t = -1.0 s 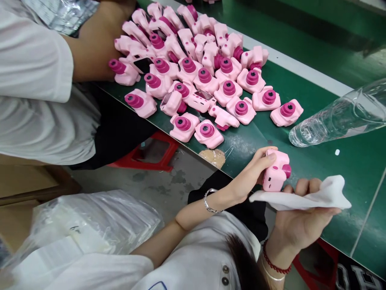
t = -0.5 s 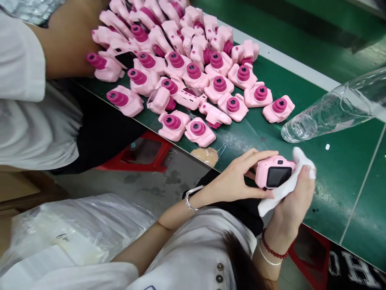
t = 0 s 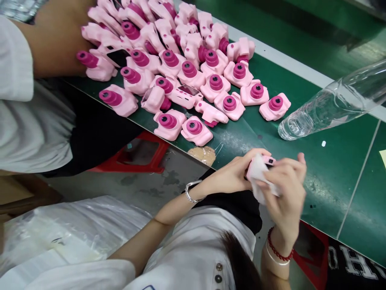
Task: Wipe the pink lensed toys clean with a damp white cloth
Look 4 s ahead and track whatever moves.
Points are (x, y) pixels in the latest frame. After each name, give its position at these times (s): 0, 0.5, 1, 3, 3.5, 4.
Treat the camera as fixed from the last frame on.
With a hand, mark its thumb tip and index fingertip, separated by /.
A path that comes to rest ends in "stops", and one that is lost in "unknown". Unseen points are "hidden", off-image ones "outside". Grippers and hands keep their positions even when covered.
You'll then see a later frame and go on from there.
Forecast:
white cloth: (262, 175) (314, 181) (278, 185) (284, 187) (267, 180) (259, 182)
pink toy camera: (261, 168) (264, 184) (264, 182) hidden hidden hidden
pink toy camera: (197, 130) (197, 130) (197, 130) (234, 147) (256, 167) (232, 161)
left hand: (268, 189)/(270, 163) (269, 214)/(268, 171) (278, 206)/(273, 166) (238, 164)/(230, 138) (258, 184)/(252, 148) (228, 166)/(242, 132)
right hand: (263, 175)/(259, 176) (326, 163)/(316, 167) (281, 184)/(278, 182) (311, 175)/(292, 175) (278, 163)/(272, 162) (263, 168)/(262, 168)

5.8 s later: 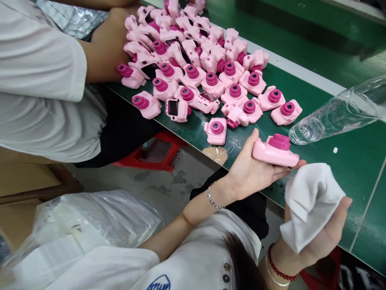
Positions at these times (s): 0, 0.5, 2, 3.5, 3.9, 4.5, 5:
white cloth: (311, 203) (282, 171) (323, 184) hidden hidden (311, 186) (277, 180)
pink toy camera: (275, 151) (289, 157) (263, 171) (267, 171) (257, 172) (283, 175) (278, 168)
left hand: (257, 131)/(295, 147) (285, 139)/(297, 161) (263, 144)/(275, 168) (275, 146)/(285, 152) (271, 146)/(281, 159) (297, 197)/(288, 156) (282, 185)/(288, 159)
right hand: (345, 194)/(311, 174) (269, 161)/(269, 172) (349, 170)/(320, 179) unknown

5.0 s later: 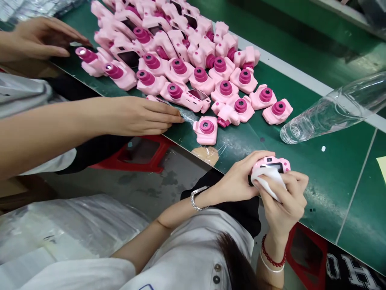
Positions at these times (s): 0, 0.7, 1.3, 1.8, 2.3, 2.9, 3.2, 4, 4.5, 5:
white cloth: (270, 180) (304, 195) (303, 185) (308, 189) (314, 193) (273, 184) (274, 183) (278, 184) (288, 175) (293, 189)
pink toy camera: (270, 168) (267, 189) (278, 195) hidden hidden hidden hidden hidden hidden hidden
pink toy camera: (206, 130) (206, 130) (206, 130) (224, 145) (238, 157) (246, 181) (239, 179) (242, 168) (243, 177) (242, 168)
left hand: (274, 186)/(280, 159) (267, 216)/(282, 153) (277, 211)/(290, 157) unknown
right hand: (256, 179)/(254, 180) (313, 180)/(299, 180) (298, 179)/(293, 188) unknown

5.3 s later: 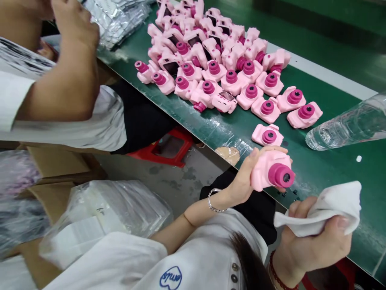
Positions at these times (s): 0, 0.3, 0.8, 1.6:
white cloth: (326, 209) (266, 190) (313, 200) (309, 168)
pink toy camera: (272, 170) (268, 158) (275, 157) (274, 155)
left hand: (258, 147)/(287, 155) (256, 126)/(283, 145) (252, 131)/(292, 144) (259, 136)/(290, 144)
right hand: (338, 214)/(312, 219) (260, 195)/(256, 203) (311, 196)/(292, 195) (290, 165)/(286, 171)

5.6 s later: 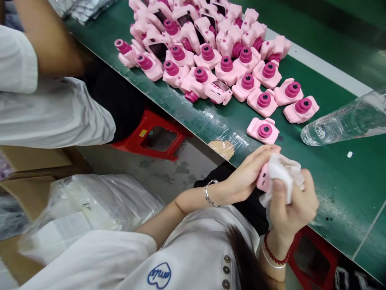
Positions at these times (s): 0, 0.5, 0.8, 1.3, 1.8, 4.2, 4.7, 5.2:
white cloth: (282, 177) (275, 194) (301, 205) (289, 184) (283, 187) hidden (321, 201) hidden
pink toy camera: (267, 176) (254, 165) (246, 174) (282, 164) (279, 166) hidden hidden hidden
left hand: (280, 147)/(277, 150) (261, 142)/(269, 150) (246, 155)/(254, 161) (292, 187)/(281, 144) (279, 179)/(283, 149) unknown
right hand: (271, 181)/(268, 191) (268, 192)/(262, 187) (308, 202)/(292, 196) (294, 160)/(283, 160) (279, 179)/(283, 177) unknown

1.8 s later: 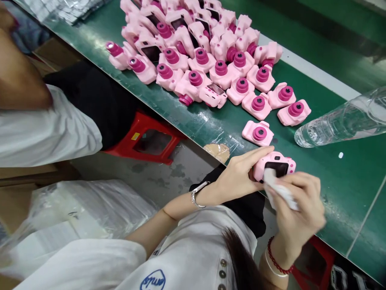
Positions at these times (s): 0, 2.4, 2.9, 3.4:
white cloth: (279, 189) hidden (315, 202) hidden
pink toy camera: (274, 168) hidden outside outside

